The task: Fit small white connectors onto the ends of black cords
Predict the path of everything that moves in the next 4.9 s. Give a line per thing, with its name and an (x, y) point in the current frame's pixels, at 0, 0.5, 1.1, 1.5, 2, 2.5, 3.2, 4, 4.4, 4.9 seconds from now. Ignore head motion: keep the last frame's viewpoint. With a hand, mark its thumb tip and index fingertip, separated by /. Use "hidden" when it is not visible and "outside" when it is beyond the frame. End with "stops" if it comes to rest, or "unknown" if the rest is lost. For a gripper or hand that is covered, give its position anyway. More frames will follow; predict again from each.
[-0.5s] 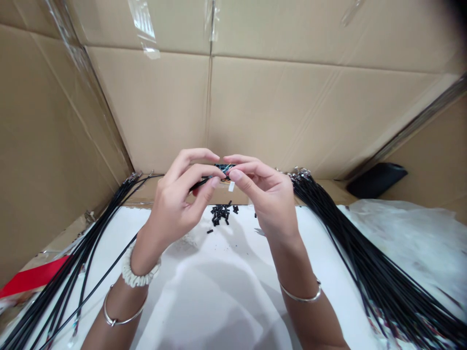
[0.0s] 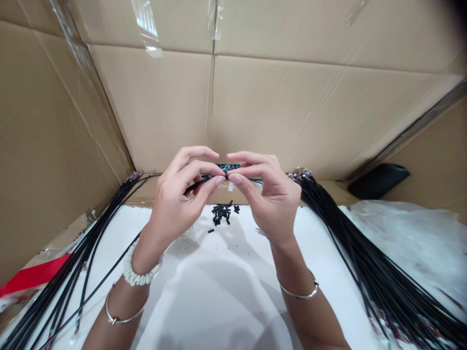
black cord with colored wire ends: (125, 250) (124, 251) (114, 273) (115, 269) (128, 231) (124, 228) (128, 226) (131, 228) (133, 240) (124, 279)
small white connector: (231, 187) (229, 183) (225, 180) (225, 179) (230, 178) (228, 180) (226, 182) (233, 190) (237, 188) (232, 178)
left hand: (221, 176)/(221, 178) (220, 173)/(219, 176) (217, 172)/(215, 175) (216, 170)/(214, 173) (215, 183)/(216, 182) (215, 182)/(214, 183) (214, 181)/(216, 184) (219, 187)/(223, 186) (225, 185)/(226, 186) (221, 175)/(221, 176)
right hand: (229, 175)/(227, 181) (225, 169)/(223, 175) (229, 175)/(227, 180) (223, 180)/(225, 184) (226, 177)/(227, 187) (225, 177)/(221, 183) (223, 180)/(223, 188) (226, 172)/(225, 185) (230, 173)/(231, 180) (215, 181)/(218, 184)

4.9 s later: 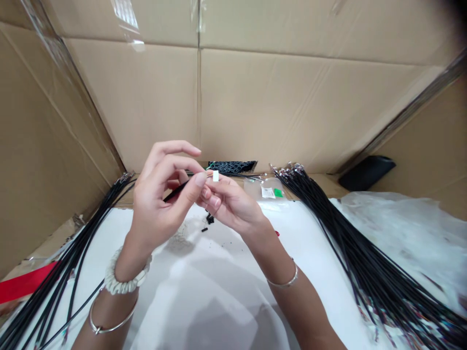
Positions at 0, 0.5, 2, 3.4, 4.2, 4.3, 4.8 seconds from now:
black cord with colored wire ends: (95, 291) (81, 302) (73, 309) (58, 313) (50, 324) (50, 324) (53, 320)
small white connector: (216, 176) (213, 188) (216, 190) (209, 183) stops
left hand: (204, 174)/(204, 175) (208, 173)/(203, 179) (215, 176)/(210, 180) (203, 185)/(201, 193) (196, 182)/(197, 190) stops
right hand: (199, 180)/(204, 183) (202, 175)/(202, 181) (214, 172)/(215, 183) (203, 182)/(208, 184) stops

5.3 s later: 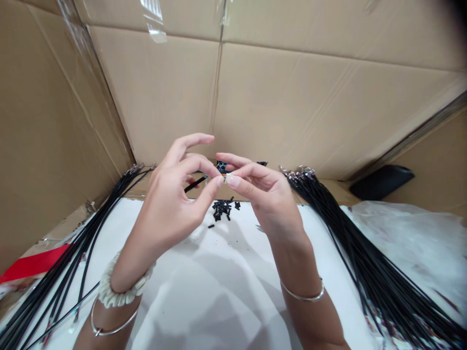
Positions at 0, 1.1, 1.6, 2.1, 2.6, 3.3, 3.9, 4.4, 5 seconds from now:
black cord with colored wire ends: (91, 291) (99, 291) (104, 284) (108, 271) (110, 264) (84, 320) (86, 327) (183, 242) (171, 261)
small white connector: (228, 178) (232, 173) (232, 171) (231, 171) (233, 174) (235, 175) (244, 179) (245, 188) (244, 188)
left hand: (219, 178)/(219, 183) (222, 173)/(225, 177) (221, 171)/(224, 174) (216, 171)/(222, 173) (224, 172)/(229, 177) (234, 174)/(231, 180) (243, 178)/(240, 186) (246, 189)/(236, 198) (238, 191)/(236, 201)
right hand: (224, 177)/(227, 184) (228, 171)/(226, 178) (228, 171)/(224, 177) (225, 173)/(223, 180) (228, 175)/(234, 185) (232, 176)/(231, 176) (240, 180)/(235, 195) (242, 191)/(238, 207) (245, 186)/(243, 208)

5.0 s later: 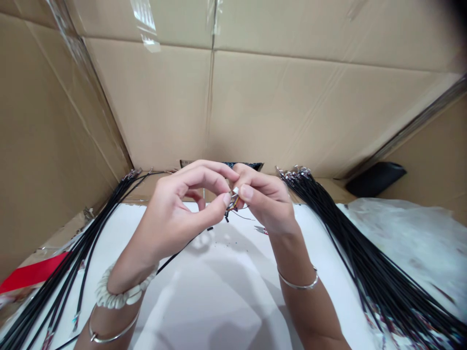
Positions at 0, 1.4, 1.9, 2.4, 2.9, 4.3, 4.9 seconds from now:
black cord with colored wire ends: (166, 263) (79, 330) (89, 324) (85, 325) (87, 323) (169, 253) (128, 235)
small white connector: (236, 191) (225, 183) (231, 182) (229, 181) (230, 178) (234, 170) (235, 171)
left hand: (230, 194)/(229, 203) (218, 191)/(222, 196) (225, 189)/(233, 196) (223, 185)/(226, 196) (224, 183)/(229, 191) (226, 184)/(231, 193) (219, 176)/(216, 167)
right hand: (237, 188)/(236, 210) (224, 181)/(237, 203) (230, 174)/(241, 199) (228, 175)/(242, 199) (231, 171)/(242, 196) (237, 165)/(237, 188) (242, 156)/(238, 179)

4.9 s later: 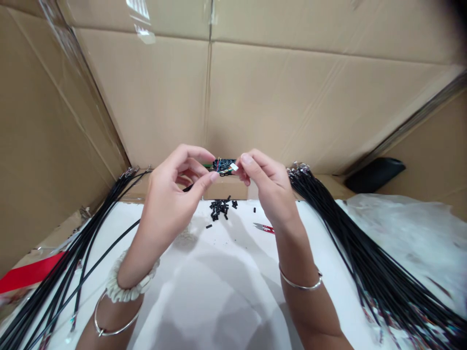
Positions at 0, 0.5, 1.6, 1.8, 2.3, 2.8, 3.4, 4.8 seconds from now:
black cord with colored wire ends: (123, 235) (132, 230) (129, 238) (129, 238) (133, 219) (129, 223) (128, 223) (107, 262)
small white connector: (234, 167) (247, 177) (233, 158) (235, 159) (243, 172) (238, 173) stops
left hand: (217, 172)/(214, 164) (223, 182)/(222, 182) (219, 173)/(227, 171) (218, 172)/(225, 173) (224, 180)/(235, 181) (220, 179)/(231, 180) (217, 180)/(229, 180) (215, 177)/(213, 164)
right hand: (241, 152)/(237, 176) (238, 154)/(227, 172) (231, 166)/(231, 176) (239, 161)/(234, 177) (239, 165)/(241, 182) (239, 165)/(241, 183) (237, 166)/(241, 184) (239, 169)/(234, 186)

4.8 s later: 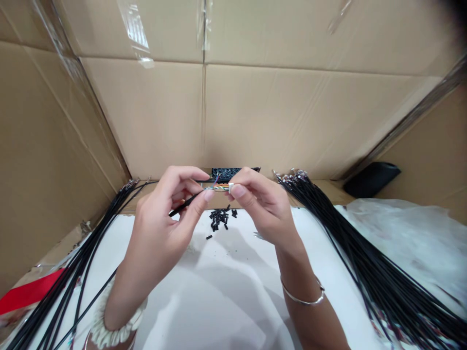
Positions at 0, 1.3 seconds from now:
black cord with colored wire ends: (108, 281) (120, 253)
small white connector: (231, 188) (225, 181)
left hand: (211, 193)/(208, 180) (198, 183)/(211, 188)
right hand: (232, 185)/(229, 200) (217, 189)/(222, 193)

